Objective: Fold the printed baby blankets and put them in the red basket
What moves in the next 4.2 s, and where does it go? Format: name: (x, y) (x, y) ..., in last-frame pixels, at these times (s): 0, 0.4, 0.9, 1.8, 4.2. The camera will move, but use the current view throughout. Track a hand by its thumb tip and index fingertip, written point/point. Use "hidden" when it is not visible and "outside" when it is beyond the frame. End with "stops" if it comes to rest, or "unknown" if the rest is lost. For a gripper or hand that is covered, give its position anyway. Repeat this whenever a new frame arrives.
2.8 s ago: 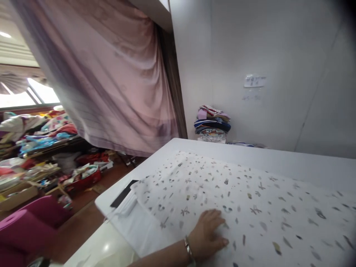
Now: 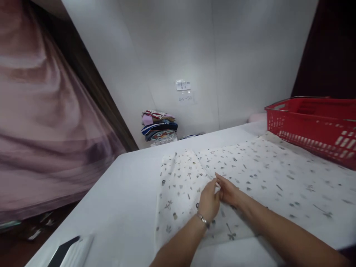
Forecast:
white printed baby blanket: (250, 182) (253, 180) (254, 179) (256, 178) (247, 171)
left hand: (216, 194)/(219, 182) (222, 207)/(229, 201) (197, 171)/(198, 170) (212, 183)/(210, 184) (325, 208)/(328, 206)
right hand: (213, 175)/(211, 182) (211, 190)/(204, 182) (219, 205)/(204, 186) (200, 156)/(201, 157) (271, 140)/(270, 135)

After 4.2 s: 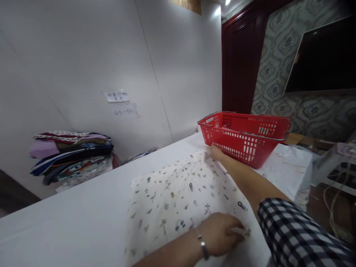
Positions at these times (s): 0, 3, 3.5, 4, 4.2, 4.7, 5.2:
white printed baby blanket: (186, 204) (124, 256) (134, 251) (141, 247) (141, 245) (136, 252) (139, 248)
left hand: (246, 241)/(249, 233) outside unknown
right hand: (208, 154)/(207, 149) (203, 212)/(203, 186) (213, 199)/(215, 185) (177, 170)/(181, 172) (166, 180)/(163, 174) (153, 213)/(141, 200) (160, 185)/(160, 180)

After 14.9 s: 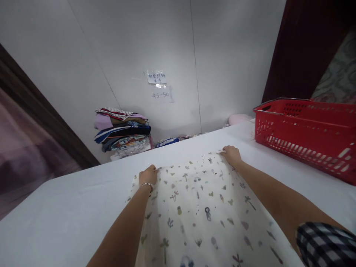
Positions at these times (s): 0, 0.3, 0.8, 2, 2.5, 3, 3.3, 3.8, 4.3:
white printed baby blanket: (200, 219) (200, 219) (201, 218) (204, 240) (207, 241) (207, 240) (209, 250) (208, 242) (207, 244)
left hand: (156, 170)/(155, 171) (156, 175)/(154, 169) (152, 185)/(148, 178) outside outside outside outside outside outside
right hand: (222, 153)/(222, 152) (221, 156)/(218, 150) (217, 162)/(216, 155) (313, 244)/(303, 224) (325, 246)/(317, 227) (351, 258)/(336, 239) outside outside outside

